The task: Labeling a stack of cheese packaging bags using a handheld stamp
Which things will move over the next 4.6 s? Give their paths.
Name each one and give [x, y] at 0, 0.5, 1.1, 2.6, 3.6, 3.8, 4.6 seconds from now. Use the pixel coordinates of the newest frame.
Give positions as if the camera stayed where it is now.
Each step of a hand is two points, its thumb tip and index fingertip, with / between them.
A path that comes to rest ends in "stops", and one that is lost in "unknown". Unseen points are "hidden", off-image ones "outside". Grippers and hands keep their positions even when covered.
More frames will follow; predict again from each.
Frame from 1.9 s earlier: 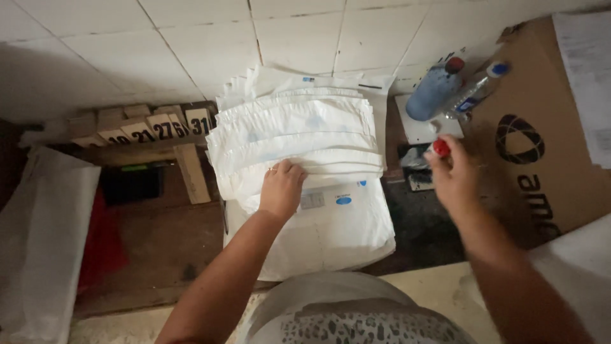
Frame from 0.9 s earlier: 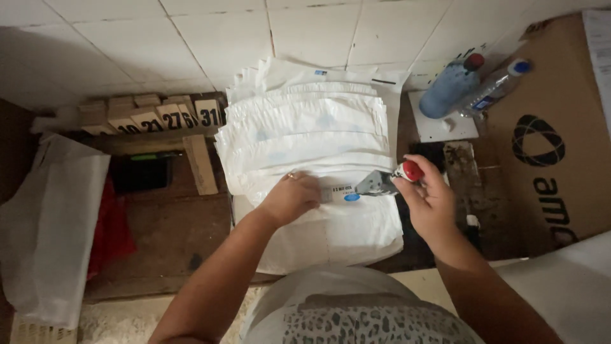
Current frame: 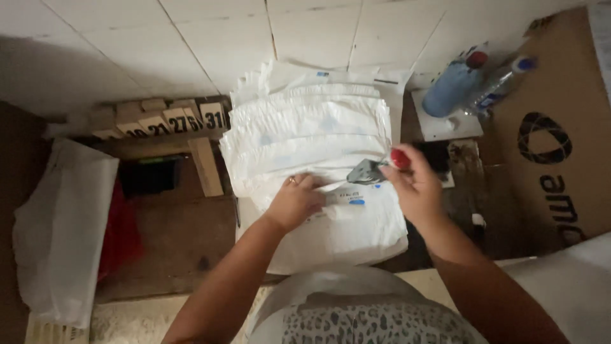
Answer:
red-handled metal stamp: [379, 167] [353, 193] [459, 150] [380, 178] [393, 181] [395, 204] [434, 163]
left hand: [321, 210]/[322, 203] [317, 179]/[316, 176] [323, 213]/[321, 206] [321, 235]/[325, 216] [323, 231]/[326, 221] [325, 212]/[325, 210] [317, 238]/[320, 229]
right hand: [387, 169]/[399, 148] [347, 200]/[353, 178] [459, 151]/[475, 132] [388, 172]/[396, 157] [401, 180]/[411, 161] [401, 209]/[412, 185] [443, 165]/[452, 147]

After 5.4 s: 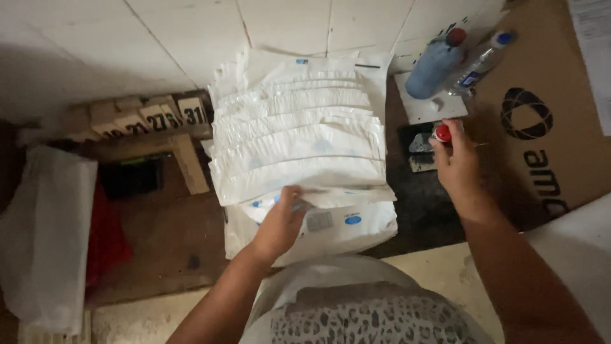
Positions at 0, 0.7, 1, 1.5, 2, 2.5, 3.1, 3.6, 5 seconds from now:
red-handled metal stamp: [432, 139] [347, 210] [377, 180] [345, 204] [391, 186] [345, 205] [445, 128] [434, 135] [394, 192]
left hand: [304, 209]/[300, 196] [308, 252]/[312, 224] [314, 229]/[308, 220] [312, 212]/[309, 198] [309, 221]/[309, 218] [324, 222]/[325, 215] [310, 221]/[304, 215] [311, 228]/[313, 222] [308, 241]/[309, 228]
right hand: [430, 139]/[442, 120] [345, 218]/[349, 196] [383, 181]/[392, 157] [341, 214]/[346, 191] [402, 185]/[410, 162] [344, 213]/[346, 191] [450, 130]/[461, 108] [436, 134]/[448, 116] [410, 195]/[419, 172]

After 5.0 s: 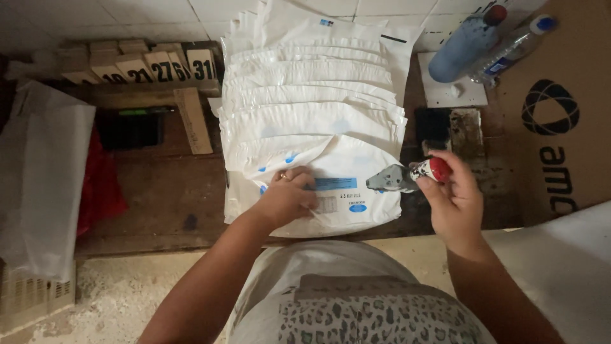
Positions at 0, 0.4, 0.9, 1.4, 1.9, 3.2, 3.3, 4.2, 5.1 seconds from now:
red-handled metal stamp: [409, 175] [380, 205] [377, 165] [462, 123] [449, 124] [411, 176] [413, 181] [354, 204] [459, 126]
left hand: [309, 217]/[312, 204] [308, 181]/[310, 182] [315, 221]/[321, 208] [318, 195]/[314, 195] [317, 168]/[312, 166] [305, 213]/[308, 208] [303, 228]/[314, 207] [307, 172]/[307, 169] [302, 194]/[299, 194]
right hand: [425, 180]/[438, 157] [384, 219]/[395, 191] [382, 166]/[390, 144] [468, 126]/[480, 106] [447, 125]/[463, 107] [429, 169]/[435, 150] [433, 177]/[443, 156] [350, 211]/[355, 189] [463, 128]/[477, 108]

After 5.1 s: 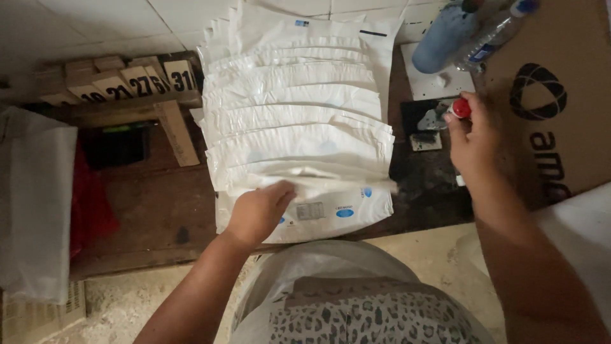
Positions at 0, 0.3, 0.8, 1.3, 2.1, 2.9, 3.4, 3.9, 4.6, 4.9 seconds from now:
red-handled metal stamp: [445, 115] [439, 110] [387, 174] [364, 176] [336, 184] [448, 106] [439, 111] [404, 144] [367, 161] [334, 194]
left hand: [291, 195]/[288, 196] [299, 198]/[295, 172] [290, 231]/[305, 202] [295, 212]/[294, 210] [282, 162]/[280, 162] [292, 212]/[294, 206] [292, 182]/[290, 181] [300, 213]/[311, 170] [294, 202]/[294, 202] [287, 167]/[285, 163]
right hand: [449, 116]/[462, 95] [439, 111]/[454, 91] [397, 176]/[406, 151] [367, 178]/[377, 150] [335, 192]/[342, 169] [454, 108]/[474, 86] [439, 114]/[452, 92] [426, 135]/[432, 121] [374, 162]/[389, 137] [330, 206]/[335, 182]

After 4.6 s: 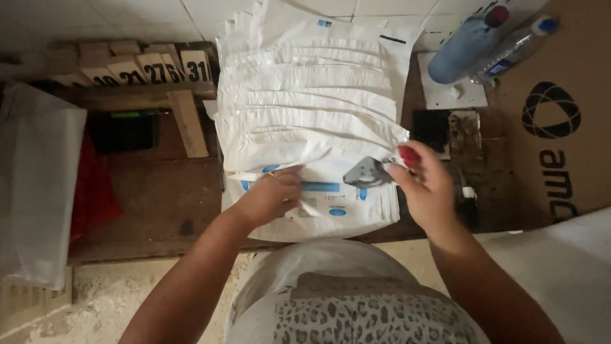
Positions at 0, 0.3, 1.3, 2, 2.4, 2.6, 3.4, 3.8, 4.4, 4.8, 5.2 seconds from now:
red-handled metal stamp: [380, 167] [343, 198] [472, 123] [459, 115] [350, 196] [348, 188] [346, 193] [449, 132] [451, 123] [460, 122] [435, 175]
left hand: [301, 203]/[301, 203] [297, 167]/[294, 163] [300, 200]/[292, 203] [307, 225]/[324, 184] [295, 232]/[309, 209] [292, 223]/[300, 210] [309, 216]/[318, 204] [312, 219]/[312, 214] [307, 203]/[309, 204] [306, 207]/[308, 211] [302, 210]/[306, 207]
right hand: [387, 169]/[403, 145] [339, 209]/[346, 185] [478, 125]/[495, 104] [461, 116]/[480, 99] [344, 208]/[348, 184] [348, 194]/[351, 175] [340, 201]/[346, 179] [460, 132]/[481, 114] [448, 129]/[465, 109] [479, 125]/[493, 107] [457, 176]/[462, 154]

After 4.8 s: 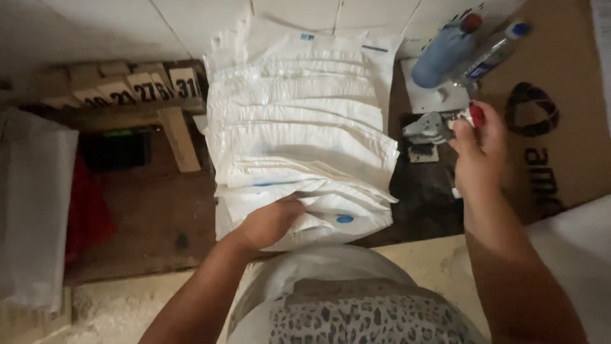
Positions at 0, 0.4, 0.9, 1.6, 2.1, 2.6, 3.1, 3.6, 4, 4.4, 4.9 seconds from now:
red-handled metal stamp: [442, 124] [421, 177] [421, 188] [371, 218] [382, 199] [404, 200] [377, 220] [342, 210] [433, 129] [443, 125] [434, 124]
left hand: [299, 216]/[302, 220] [296, 219]/[300, 216] [304, 236]/[303, 234] [303, 201]/[302, 201] [315, 235]/[315, 220] [309, 221]/[312, 217] [316, 201]/[304, 198] [327, 252]/[330, 242] [306, 237]/[306, 233] [303, 213]/[300, 210] [309, 229]/[321, 202]
right hand: [460, 127]/[472, 109] [441, 177]/[445, 156] [440, 189]/[445, 167] [392, 202]/[379, 195] [403, 181]/[386, 182] [434, 190]/[419, 178] [381, 237]/[397, 206] [339, 216]/[343, 197] [438, 133]/[457, 108] [442, 128]/[461, 106] [428, 124]/[445, 104]

